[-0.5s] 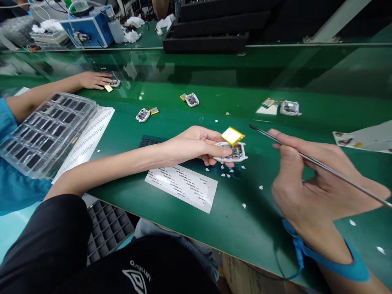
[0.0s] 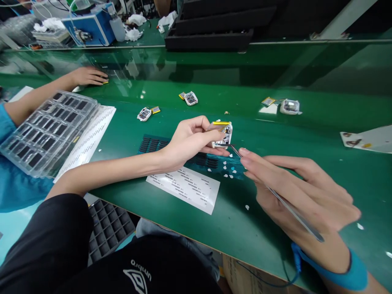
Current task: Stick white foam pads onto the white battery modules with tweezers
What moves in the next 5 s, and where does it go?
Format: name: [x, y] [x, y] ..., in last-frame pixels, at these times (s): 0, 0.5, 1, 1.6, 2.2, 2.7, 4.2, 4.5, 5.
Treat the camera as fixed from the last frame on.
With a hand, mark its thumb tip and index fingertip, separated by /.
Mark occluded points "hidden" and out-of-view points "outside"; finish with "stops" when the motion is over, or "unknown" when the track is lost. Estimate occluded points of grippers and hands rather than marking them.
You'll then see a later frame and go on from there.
metal tweezers: [279, 197] [274, 200] [277, 195] [281, 192] [285, 192] [275, 191] [265, 196] [252, 186] [260, 181]
white module with yellow battery: [222, 135] [226, 137] [227, 136] [226, 133] [166, 90] hidden [145, 90] stops
white module with yellow battery: [190, 98] [190, 98] [190, 98] [190, 98] [190, 98] [172, 96] [227, 160] [225, 159] [222, 159]
left hand: [228, 134]/[209, 134] [233, 139]/[210, 140] [237, 140]/[227, 131] [243, 145]/[226, 131] [165, 92]/[166, 85] [171, 98]/[173, 95] [236, 168]/[247, 159] [231, 167]/[240, 159] [233, 166]/[233, 161]
right hand: [249, 175]/[242, 163] [248, 181]/[238, 165] [243, 177]/[241, 156] [247, 173]/[245, 159] [250, 173]/[252, 151] [243, 172]/[237, 157] [239, 170]/[242, 162] [242, 167]/[236, 163] [239, 166]/[244, 162]

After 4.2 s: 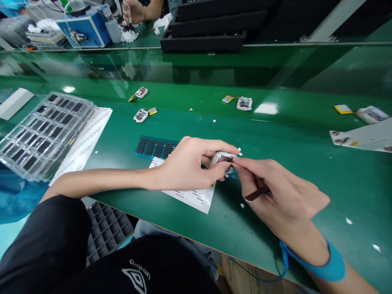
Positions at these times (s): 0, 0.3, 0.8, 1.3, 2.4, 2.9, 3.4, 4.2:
metal tweezers: [257, 194] [246, 184] [253, 180] [254, 185] [240, 178] [237, 185] [252, 177] [253, 172]
white module with yellow battery: [222, 160] [219, 159] [216, 159] [220, 165] [218, 163] [217, 162] [222, 166] [211, 158]
left hand: [229, 168]/[241, 159] [225, 166]/[234, 158] [227, 165]/[227, 160] [238, 168]/[225, 160] [224, 158]/[219, 156] [226, 158]/[219, 158] [230, 163]/[223, 159] [218, 154]/[209, 154]
right hand: [234, 169]/[235, 162] [236, 167]/[229, 163] [233, 166]/[237, 162] [235, 167]/[231, 161] [232, 164]/[229, 156] [239, 167]/[228, 160] [228, 163]/[223, 159] [226, 174]/[224, 175]

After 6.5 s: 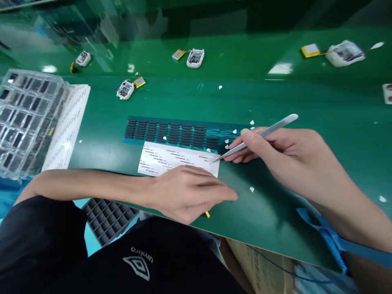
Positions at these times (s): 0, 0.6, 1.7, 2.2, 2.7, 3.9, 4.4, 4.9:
metal tweezers: [255, 138] [254, 137] [304, 133] [304, 134] [323, 126] [264, 153] [300, 150] [295, 188]
white module with yellow battery: hidden [222, 188] [212, 160] [212, 160] [197, 132] [201, 155] [164, 87] [182, 113]
left hand: [214, 200]/[233, 197] [227, 190]/[231, 187] [228, 175]/[237, 142] [227, 175]/[237, 142] [205, 123]/[217, 110] [203, 148]/[207, 146] [180, 86]/[186, 96] [198, 116]/[190, 117]
right hand: [238, 134]/[226, 156] [242, 128]/[230, 154] [272, 124]/[249, 143] [272, 123]/[246, 143] [322, 112]/[274, 131] [238, 146]/[234, 142] [258, 144]/[250, 123] [264, 167]/[248, 155]

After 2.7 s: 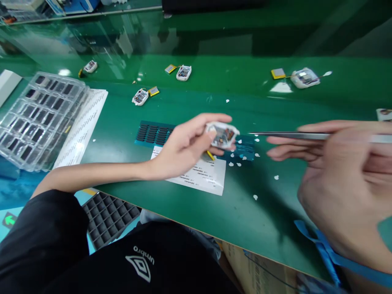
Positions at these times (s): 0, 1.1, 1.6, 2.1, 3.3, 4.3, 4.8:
metal tweezers: [322, 136] [270, 159] [302, 156] [301, 186] [264, 206] [261, 185] [257, 186]
white module with yellow battery: [222, 135] [214, 157] [195, 97] [206, 119] [205, 132] [128, 58] [123, 57]
white module with yellow battery: [184, 73] [184, 73] [184, 73] [184, 73] [184, 73] [184, 73] [144, 67]
left hand: [221, 129]/[228, 119] [214, 152]/[215, 151] [198, 97]/[202, 105] [211, 123]/[204, 124] [221, 135]/[195, 139] [139, 58]/[129, 57] [148, 69]/[151, 65]
right hand: [321, 125]/[279, 140] [245, 152]/[244, 148] [264, 151]/[260, 131] [270, 172]/[265, 155] [252, 187]/[227, 168] [242, 169]/[231, 157] [235, 170]/[228, 154]

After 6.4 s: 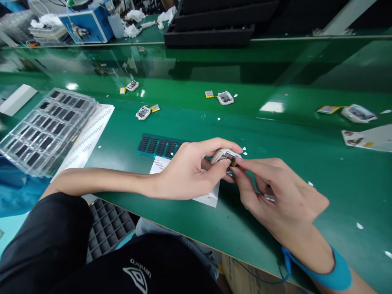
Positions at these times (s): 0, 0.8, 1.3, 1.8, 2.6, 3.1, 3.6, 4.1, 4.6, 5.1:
metal tweezers: [268, 197] [298, 205] [287, 204] [270, 192] [237, 201] [264, 176] [306, 183] [250, 169] [245, 170] [259, 164]
white module with yellow battery: [225, 158] [228, 161] [228, 172] [221, 166] [214, 170] [217, 174] [215, 174] [212, 166] stops
left hand: [235, 163]/[242, 156] [238, 163]/[243, 157] [239, 176]/[241, 172] [232, 166]/[228, 160] [222, 171]/[214, 165] [226, 176]/[217, 169] [230, 177]/[211, 166] [232, 165]/[207, 157] [230, 171]/[207, 158] [232, 164]/[208, 157]
right hand: [233, 169]/[239, 163] [241, 174]/[246, 165] [246, 172]/[246, 165] [245, 162]/[242, 150] [227, 179]/[224, 163] [224, 167]/[221, 168] [292, 161]/[249, 170] [231, 160]/[230, 176] [227, 172]/[228, 178] [241, 164]/[237, 172]

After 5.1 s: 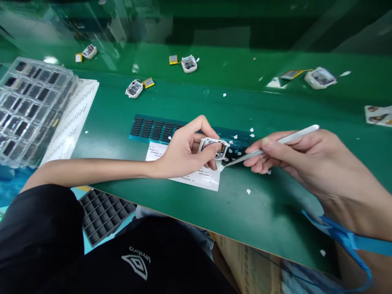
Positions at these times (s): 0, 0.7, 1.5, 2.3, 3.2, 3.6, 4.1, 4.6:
metal tweezers: [271, 146] [319, 138] [315, 139] [271, 140] [290, 149] [312, 150] [310, 150] [285, 187]
white module with yellow battery: [214, 149] [235, 165] [233, 168] [208, 108] [233, 175] [212, 112] [204, 91] [214, 115]
left hand: [242, 148]/[210, 140] [239, 177]/[246, 157] [238, 170]/[245, 154] [207, 101]/[202, 104] [215, 168]/[227, 167] [214, 103]/[218, 105] [196, 94]/[202, 103] [218, 116]/[204, 120]
right hand: [253, 147]/[242, 156] [301, 127]/[264, 142] [292, 129]/[257, 145] [248, 139]/[237, 148] [259, 146]/[255, 134] [270, 145]/[277, 122] [269, 149]/[269, 126] [252, 168]/[238, 148]

